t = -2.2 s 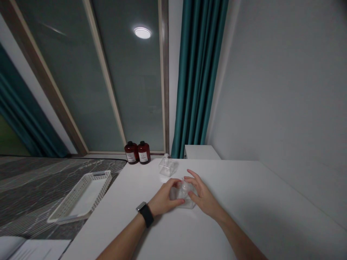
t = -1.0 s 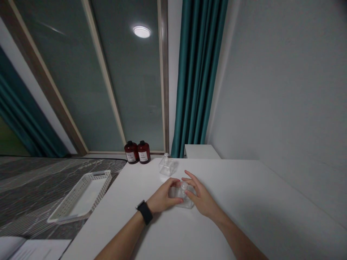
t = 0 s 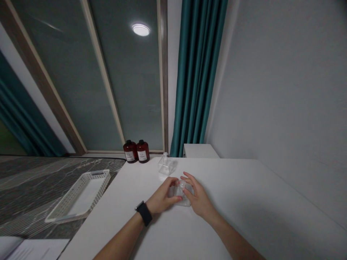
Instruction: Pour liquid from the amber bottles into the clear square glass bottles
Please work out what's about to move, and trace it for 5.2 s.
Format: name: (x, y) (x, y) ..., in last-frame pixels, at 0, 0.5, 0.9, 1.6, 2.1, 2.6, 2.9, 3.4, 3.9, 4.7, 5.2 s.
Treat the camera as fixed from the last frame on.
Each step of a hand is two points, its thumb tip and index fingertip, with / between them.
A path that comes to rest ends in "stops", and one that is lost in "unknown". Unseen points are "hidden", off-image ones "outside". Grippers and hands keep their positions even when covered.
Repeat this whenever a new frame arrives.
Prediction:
clear square glass bottle: (183, 194) (182, 191) (182, 187) (183, 191) (182, 191) (183, 191) (183, 188) (183, 188) (186, 185) (178, 191) (184, 189)
clear square glass bottle: (165, 165) (165, 165) (165, 165) (165, 165) (165, 165) (165, 165) (165, 165) (165, 167) (165, 191) (163, 199) (166, 199)
left hand: (182, 199)/(181, 182) (178, 194)/(179, 177) (178, 195)/(179, 182) (180, 199)/(181, 182) (180, 198)/(180, 182) (166, 177)/(168, 173) (161, 169)/(159, 160) (167, 166)/(166, 158) (168, 198)/(164, 182) (167, 210)/(167, 192) (166, 210)/(168, 190)
right hand: (183, 188)/(183, 173) (186, 197)/(184, 179) (186, 194)/(183, 180) (184, 189)/(182, 182) (184, 189)/(181, 182) (185, 195)/(182, 177) (185, 193)/(183, 175) (185, 192)/(183, 174) (186, 190)/(189, 168) (167, 194)/(169, 190) (183, 191)/(182, 177)

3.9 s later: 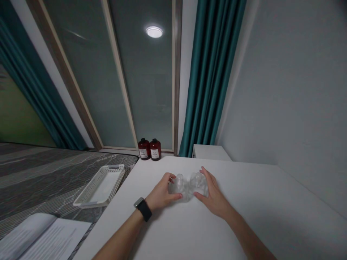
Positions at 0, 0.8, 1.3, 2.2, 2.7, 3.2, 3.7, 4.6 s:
clear square glass bottle: (198, 184) (190, 188) (195, 187) (187, 190) (186, 190) (184, 188) (166, 178) (145, 163)
clear square glass bottle: (179, 188) (178, 195) (182, 196) (172, 186) (172, 186) (170, 184) (155, 175) (138, 164)
left hand: (180, 195)/(177, 180) (180, 206)/(180, 190) (178, 206)/(180, 187) (169, 191)/(171, 175) (169, 191)/(169, 177) (167, 187)/(169, 174) (153, 178)/(152, 173) (135, 171)/(133, 161)
right hand: (197, 189)/(202, 168) (181, 191)/(183, 187) (196, 189)/(195, 176) (193, 193)/(192, 182) (192, 194)/(191, 182) (189, 192)/(189, 183) (171, 182)/(171, 173) (151, 166)/(153, 159)

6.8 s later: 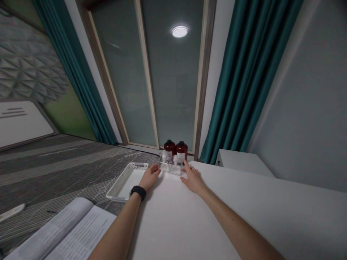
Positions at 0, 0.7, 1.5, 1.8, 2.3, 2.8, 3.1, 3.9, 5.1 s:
left hand: (161, 170)/(160, 165) (160, 170)/(159, 165) (193, 171)/(195, 170) (220, 192)/(222, 189) (221, 212)/(225, 205) stops
right hand: (183, 178)/(183, 159) (183, 178)/(183, 160) (212, 190)/(207, 174) (240, 207)/(231, 193) (242, 223)/(231, 208) (243, 227)/(231, 211) stops

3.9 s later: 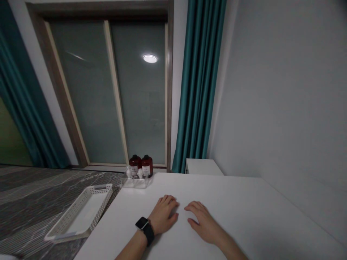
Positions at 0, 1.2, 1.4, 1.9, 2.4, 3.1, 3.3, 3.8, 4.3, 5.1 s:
clear square glass bottle: (141, 181) (141, 181) (141, 181) (141, 181) (141, 181) (138, 183) (139, 185) (147, 199) (142, 200) (143, 200)
amber bottle with white label: (147, 166) (147, 166) (147, 166) (147, 166) (147, 166) (147, 166) (147, 166) (147, 166) (147, 167) (157, 178)
black bottle cap: (146, 157) (146, 157) (146, 157) (146, 157) (146, 157) (146, 157) (146, 157) (146, 157) (146, 158) (157, 167)
left hand: (175, 215)/(180, 207) (175, 215)/(180, 207) (175, 215)/(180, 207) (168, 206)/(171, 201) (143, 194)/(145, 197) (129, 187)/(131, 186) (133, 188)/(133, 184) (145, 207)/(145, 191) (142, 210)/(142, 195) (143, 208)/(142, 195)
right hand: (191, 221)/(183, 212) (191, 220)/(183, 211) (191, 220)/(183, 211) (190, 220)/(183, 212) (179, 208)/(174, 202) (142, 184)/(142, 177) (145, 188)/(144, 181) (158, 193)/(155, 184) (148, 165)/(154, 159) (154, 173)/(156, 166)

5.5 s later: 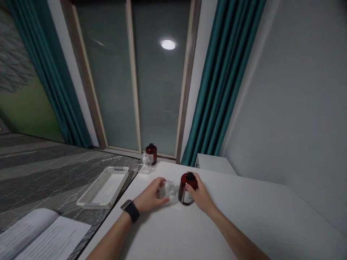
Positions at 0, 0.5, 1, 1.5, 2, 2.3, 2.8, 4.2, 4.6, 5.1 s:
clear square glass bottle: (168, 192) (174, 196) (181, 196) (180, 186) (181, 186) (183, 180) (185, 177) stops
amber bottle with white label: (188, 189) (195, 199) (201, 201) (202, 201) (207, 198) (207, 199) (204, 199) (190, 215) (189, 213) (191, 210)
black bottle cap: (190, 176) (198, 186) (205, 186) (205, 187) (210, 184) (211, 185) (207, 186) (193, 200) (192, 199) (194, 195)
left hand: (167, 199)/(167, 184) (171, 205)/(174, 187) (179, 201)/(181, 186) (177, 192)/(176, 174) (174, 187)/(176, 188) (174, 189)/(180, 182) (181, 186)/(184, 184) (196, 203)/(193, 197) (186, 191)/(187, 188) (190, 194)/(191, 190)
right hand: (186, 183)/(187, 174) (194, 197)/(196, 183) (201, 197)/(202, 183) (201, 198)/(202, 183) (207, 195)/(210, 180) (207, 195)/(210, 180) (207, 198)/(207, 180) (195, 220)/(186, 198) (194, 220)/(188, 199) (193, 211)/(193, 191)

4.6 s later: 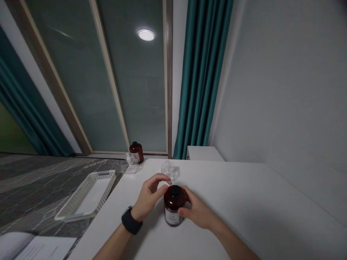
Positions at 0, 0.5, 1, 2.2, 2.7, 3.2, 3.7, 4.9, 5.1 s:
amber bottle with white label: (174, 206) (176, 202) (180, 203) stops
black bottle cap: (175, 191) (177, 187) (181, 188) (181, 187) (181, 186) (182, 186) (181, 186) (201, 178) (201, 179)
left hand: (168, 185)/(170, 182) (173, 187)/(175, 182) (177, 191)/(177, 187) (175, 192)/(180, 188) (174, 191)/(180, 190) (174, 191)/(180, 192) (174, 191)/(180, 191) (172, 189)/(178, 189) (172, 190)/(178, 189)
right hand: (177, 212)/(173, 192) (178, 203)/(178, 184) (184, 201)/(180, 186) (190, 192)/(183, 184) (189, 194)/(184, 184) (189, 194)/(185, 182) (189, 194)/(183, 184) (204, 175)/(200, 175) (204, 175)/(197, 173)

